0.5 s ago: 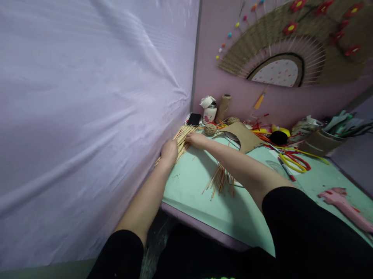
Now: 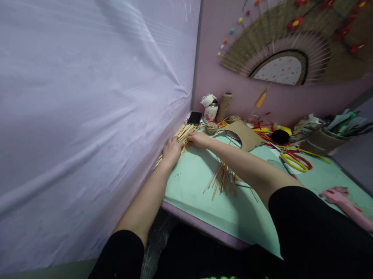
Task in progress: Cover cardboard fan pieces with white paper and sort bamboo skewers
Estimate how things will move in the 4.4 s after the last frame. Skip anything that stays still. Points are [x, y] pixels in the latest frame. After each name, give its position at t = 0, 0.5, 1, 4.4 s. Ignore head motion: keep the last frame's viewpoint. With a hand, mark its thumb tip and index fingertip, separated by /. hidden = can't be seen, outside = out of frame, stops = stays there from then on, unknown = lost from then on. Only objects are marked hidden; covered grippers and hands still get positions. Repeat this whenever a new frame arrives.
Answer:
bundle of bamboo skewers: [222, 177] [222, 177] [222, 177] [231, 155]
large pile of bamboo skewers: [178, 140] [178, 141] [178, 140] [195, 151]
left hand: [181, 147]/[183, 148] [181, 147]/[183, 148] [181, 146]/[183, 148] [222, 158]/[216, 143]
right hand: [188, 142]/[188, 143] [189, 145]/[189, 146] [189, 145]/[188, 147] [232, 153]/[232, 143]

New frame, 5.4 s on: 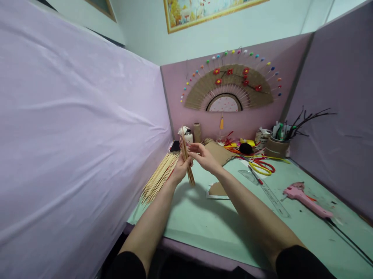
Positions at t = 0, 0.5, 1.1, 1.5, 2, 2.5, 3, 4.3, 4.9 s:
bundle of bamboo skewers: [187, 161] [189, 162] [186, 158] [199, 146] [196, 149] [190, 160] [194, 156] [213, 164] [214, 164]
left hand: [192, 156]/[190, 156] [200, 175]/[196, 178] [180, 161]/[180, 163] [186, 147]/[188, 139] [201, 175]/[199, 168] [200, 175]/[197, 178] [203, 174]/[198, 178] [217, 178]/[218, 181] [217, 178]/[218, 180]
right hand: [190, 153]/[190, 147] [186, 169]/[185, 158] [197, 166]/[188, 153] [194, 150]/[194, 156] [188, 155]/[191, 164] [182, 169]/[185, 170] [186, 163]/[186, 169] [216, 169]/[219, 174] [216, 170]/[219, 175]

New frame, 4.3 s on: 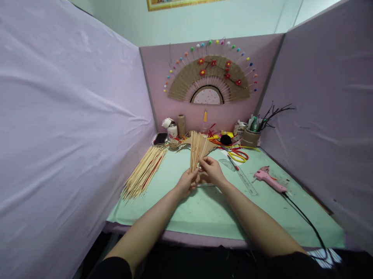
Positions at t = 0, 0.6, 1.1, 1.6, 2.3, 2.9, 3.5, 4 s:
bundle of bamboo skewers: [196, 155] [197, 155] [198, 156] [198, 156] [197, 157] [200, 157] stops

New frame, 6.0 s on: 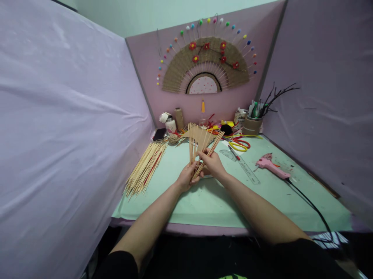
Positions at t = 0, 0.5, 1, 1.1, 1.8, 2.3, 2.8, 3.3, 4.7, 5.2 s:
bundle of bamboo skewers: [201, 153] [203, 153] [203, 153] [203, 153] [204, 152] [203, 152] [206, 154] [206, 156] [211, 156] [210, 158]
a few bamboo skewers: hidden hidden hidden hidden hidden hidden [193, 148] [194, 148] [156, 144] [148, 149]
left hand: [197, 160]/[202, 165] [197, 160]/[202, 165] [197, 161]/[203, 166] [197, 161]/[205, 166] [197, 161]/[204, 165] [197, 160]/[203, 166] [197, 161]/[203, 168] [197, 161]/[207, 168] [157, 157]/[155, 158] unknown
right hand: [198, 152]/[200, 155] [197, 152]/[199, 153] [198, 153]/[200, 157] [198, 153]/[201, 157] [201, 154]/[202, 157] [199, 156]/[201, 157] [196, 153]/[198, 156] [197, 155]/[198, 155] [204, 147]/[211, 153] [200, 149]/[208, 154]

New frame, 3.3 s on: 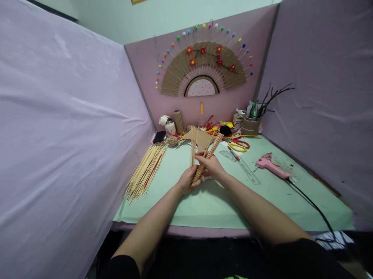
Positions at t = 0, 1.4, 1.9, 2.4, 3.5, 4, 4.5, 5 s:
bundle of bamboo skewers: [206, 157] [211, 157] [209, 159] [208, 160] [206, 160] [173, 150] [174, 159] [174, 160]
a few bamboo skewers: [194, 150] [156, 146] [148, 152] [141, 157] hidden hidden hidden hidden
left hand: [197, 163]/[206, 169] [157, 159]/[156, 160] unknown
right hand: [196, 157]/[198, 156] [203, 149]/[211, 154] [199, 151]/[207, 156] [198, 153]/[205, 157] [199, 152]/[202, 156] [164, 149]/[167, 156] [163, 163]/[164, 164] [159, 159]/[163, 168]

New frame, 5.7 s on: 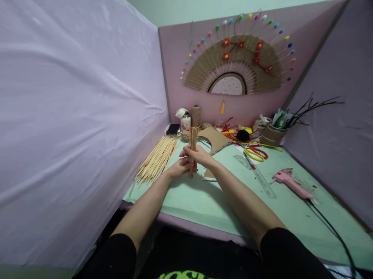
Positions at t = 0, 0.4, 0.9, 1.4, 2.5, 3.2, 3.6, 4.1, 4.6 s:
bundle of bamboo skewers: [193, 151] [191, 148] [192, 147] [193, 157] [194, 152] [184, 149] [186, 150] [191, 152] [213, 170]
cardboard semicircle with white paper edge: [210, 174] [210, 174] [210, 174] [210, 174] [210, 174] [214, 173] [207, 159] [189, 157] [190, 157]
left hand: [195, 163]/[194, 164] [196, 159]/[194, 162] [198, 164]/[195, 166] [201, 170]/[196, 172] [195, 172]/[197, 174] [192, 167]/[192, 168] [193, 168]/[194, 169] [194, 170]/[196, 172] [199, 172]/[202, 173]
right hand: [181, 147]/[183, 154] [188, 156]/[187, 152] [191, 157]/[188, 155] [190, 157]/[189, 155] [190, 160]/[187, 158] [220, 180]/[215, 161] [210, 166]/[208, 150] [196, 159]/[197, 148] [244, 154]/[242, 152]

